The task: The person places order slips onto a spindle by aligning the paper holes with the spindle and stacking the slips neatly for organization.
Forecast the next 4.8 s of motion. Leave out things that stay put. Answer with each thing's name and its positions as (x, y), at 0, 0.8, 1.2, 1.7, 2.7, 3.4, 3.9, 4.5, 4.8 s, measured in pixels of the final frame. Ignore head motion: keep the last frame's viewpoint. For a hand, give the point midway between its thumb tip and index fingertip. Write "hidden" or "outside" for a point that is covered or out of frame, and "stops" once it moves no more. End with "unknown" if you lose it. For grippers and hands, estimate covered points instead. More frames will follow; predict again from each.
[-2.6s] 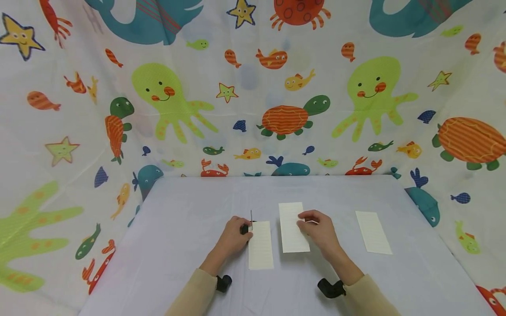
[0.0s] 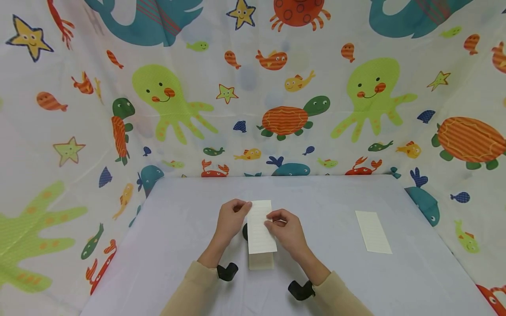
white lined paper slip: (261, 226) (261, 227) (261, 231) (262, 241) (261, 245) stops
left hand: (246, 205) (247, 206) (246, 214) (246, 223) (246, 227) (250, 233) stops
right hand: (262, 221) (262, 223) (262, 228) (264, 237) (265, 244) (265, 244) (268, 248) (277, 250) (285, 250)

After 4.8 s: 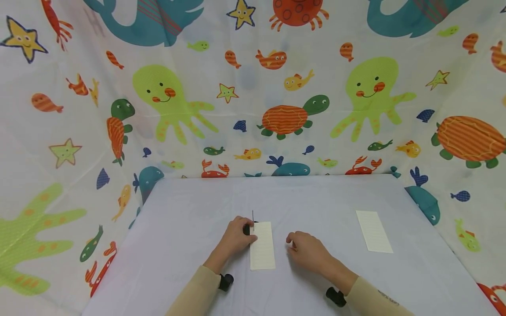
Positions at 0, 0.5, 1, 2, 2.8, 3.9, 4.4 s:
white lined paper slip: (374, 231) (374, 231) (374, 231) (374, 231) (370, 231) (369, 232) (359, 233)
right hand: (285, 250) (300, 248) (321, 236) (360, 223) (371, 228) (369, 227) (360, 226)

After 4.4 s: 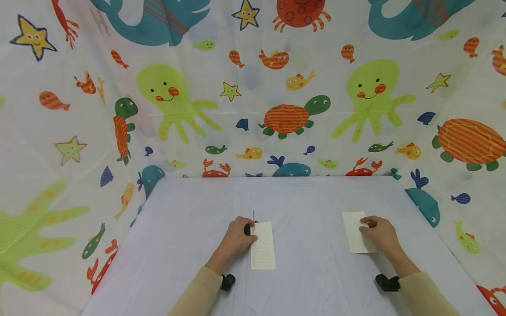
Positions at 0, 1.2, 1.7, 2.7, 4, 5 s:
white lined paper slip: (358, 232) (320, 227) (310, 228) (291, 229) (271, 220) (262, 220)
left hand: (251, 233) (250, 230) (250, 231) (250, 230) (244, 203) (247, 201)
right hand: (359, 226) (323, 225) (313, 226) (293, 226) (274, 216) (263, 217)

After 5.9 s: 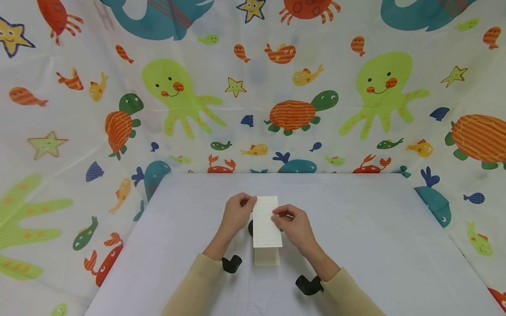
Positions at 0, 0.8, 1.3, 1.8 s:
white lined paper slip: (266, 221) (266, 223) (265, 231) (265, 238)
left hand: (251, 201) (251, 206) (251, 213) (251, 218)
right hand: (269, 216) (268, 219) (267, 228) (267, 235)

